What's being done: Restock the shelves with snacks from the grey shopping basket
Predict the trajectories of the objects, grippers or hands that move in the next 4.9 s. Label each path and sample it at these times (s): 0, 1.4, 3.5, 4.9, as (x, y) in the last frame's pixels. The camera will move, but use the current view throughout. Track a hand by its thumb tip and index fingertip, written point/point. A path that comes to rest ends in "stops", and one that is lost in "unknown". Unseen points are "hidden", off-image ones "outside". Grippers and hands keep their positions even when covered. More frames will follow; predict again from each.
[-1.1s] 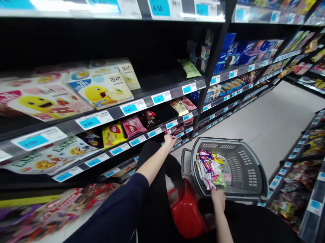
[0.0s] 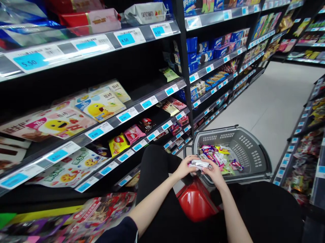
pink and white snack packets: (200, 164) (199, 168) (198, 172) (198, 161)
left hand: (198, 169)/(199, 159) (196, 163)/(197, 164) (198, 167)/(197, 169) (191, 155)/(188, 159)
right hand: (202, 168)/(202, 161) (204, 164)/(201, 163) (201, 166)/(201, 168) (203, 164)/(204, 162)

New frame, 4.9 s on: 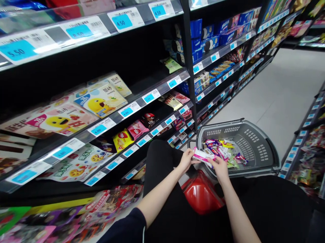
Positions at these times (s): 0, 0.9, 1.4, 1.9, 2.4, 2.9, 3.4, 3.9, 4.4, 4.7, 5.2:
pink and white snack packets: hidden hidden hidden hidden (188, 143) (200, 153) (200, 157) (201, 159) (200, 160) (199, 160) (199, 158)
left hand: (196, 150)/(193, 153) (183, 119)/(182, 117) unknown
right hand: (208, 158)/(209, 157) (222, 162)/(219, 165) (217, 162)/(218, 169) (214, 158)/(214, 164) (208, 153)/(207, 155) (208, 156)/(208, 151) (208, 157)/(207, 154) (209, 157)/(206, 157) (209, 158)/(206, 159) (208, 158)/(205, 157) (208, 158)/(206, 155)

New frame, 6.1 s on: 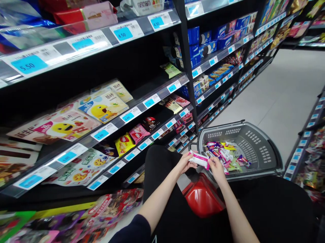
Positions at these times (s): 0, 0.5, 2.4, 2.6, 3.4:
left hand: (194, 153)/(197, 152) (191, 150)/(195, 150) (181, 118)/(180, 118) (181, 122)/(180, 120) (201, 155)/(205, 155)
right hand: (209, 159)/(209, 163) (209, 159)/(211, 162) (216, 160)/(218, 160) (215, 158)/(216, 159) (209, 155)/(209, 150)

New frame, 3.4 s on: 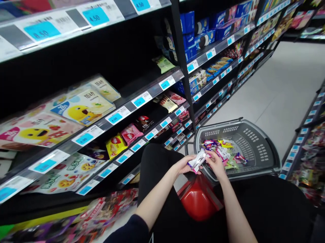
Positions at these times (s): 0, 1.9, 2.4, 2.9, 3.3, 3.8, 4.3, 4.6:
pink and white snack packets: (198, 161) (199, 164) (201, 166) (204, 166) (201, 163) (197, 156) stops
left hand: (197, 157)/(202, 156) (198, 156)/(199, 160) (201, 159)/(202, 160) (202, 157)/(202, 161) (197, 154)/(199, 156) (190, 150)/(191, 151) (196, 155)/(194, 152) (195, 154)/(193, 152)

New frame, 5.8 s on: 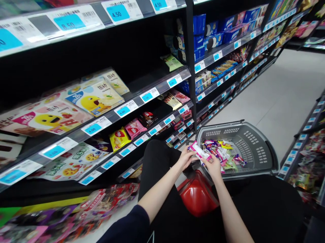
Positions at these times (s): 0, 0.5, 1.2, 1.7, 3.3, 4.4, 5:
pink and white snack packets: (200, 152) (199, 152) (201, 155) (201, 154) (193, 155) hidden hidden
left hand: (197, 152)/(193, 146) (199, 157)/(195, 142) (197, 161)/(198, 153) (192, 146)/(196, 149) (194, 147)/(196, 148) (178, 119)/(175, 119) (178, 117)/(175, 115)
right hand: (201, 158)/(205, 154) (201, 158)/(202, 156) (201, 162)/(202, 162) (207, 159)/(204, 162) (222, 163)/(221, 164) (214, 159)/(215, 159) (213, 157)/(212, 158)

